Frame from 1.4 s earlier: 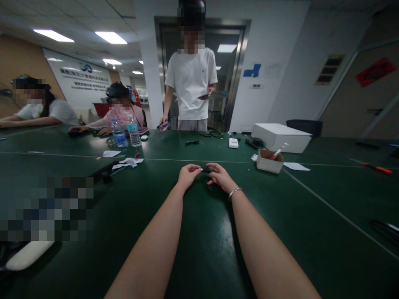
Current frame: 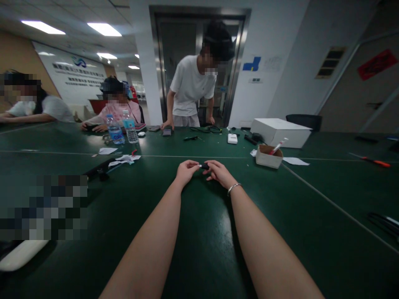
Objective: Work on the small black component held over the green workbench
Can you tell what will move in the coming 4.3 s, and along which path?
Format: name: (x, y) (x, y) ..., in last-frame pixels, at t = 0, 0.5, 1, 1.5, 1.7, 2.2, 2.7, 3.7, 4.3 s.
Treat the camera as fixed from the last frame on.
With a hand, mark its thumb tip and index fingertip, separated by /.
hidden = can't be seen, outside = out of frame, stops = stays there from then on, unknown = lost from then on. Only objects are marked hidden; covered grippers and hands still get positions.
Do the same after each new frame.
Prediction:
left hand: (200, 167)/(199, 164) (200, 166)/(198, 164) (199, 165)/(198, 164) (198, 165)/(197, 165) (197, 164)/(197, 165) (198, 165)/(198, 164) (200, 166)/(199, 165) (198, 161)/(196, 173) (198, 161)/(197, 174)

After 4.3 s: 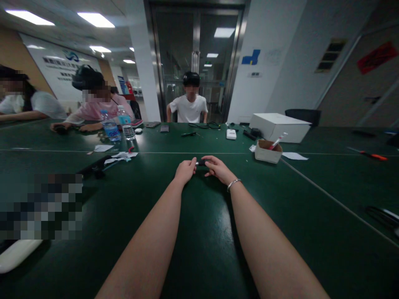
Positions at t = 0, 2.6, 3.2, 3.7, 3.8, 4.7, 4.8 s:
left hand: (196, 157)/(195, 170) (193, 160)/(197, 160) unknown

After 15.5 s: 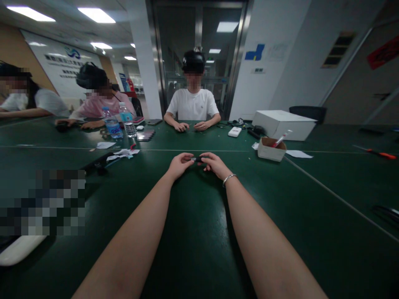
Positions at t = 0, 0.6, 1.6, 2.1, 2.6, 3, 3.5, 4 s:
left hand: (195, 162)/(193, 156) (195, 158)/(193, 161) (193, 156)/(191, 165) (190, 156)/(189, 167) (191, 155)/(191, 165) (192, 157)/(193, 160) (195, 158)/(194, 159) (194, 158)/(193, 164)

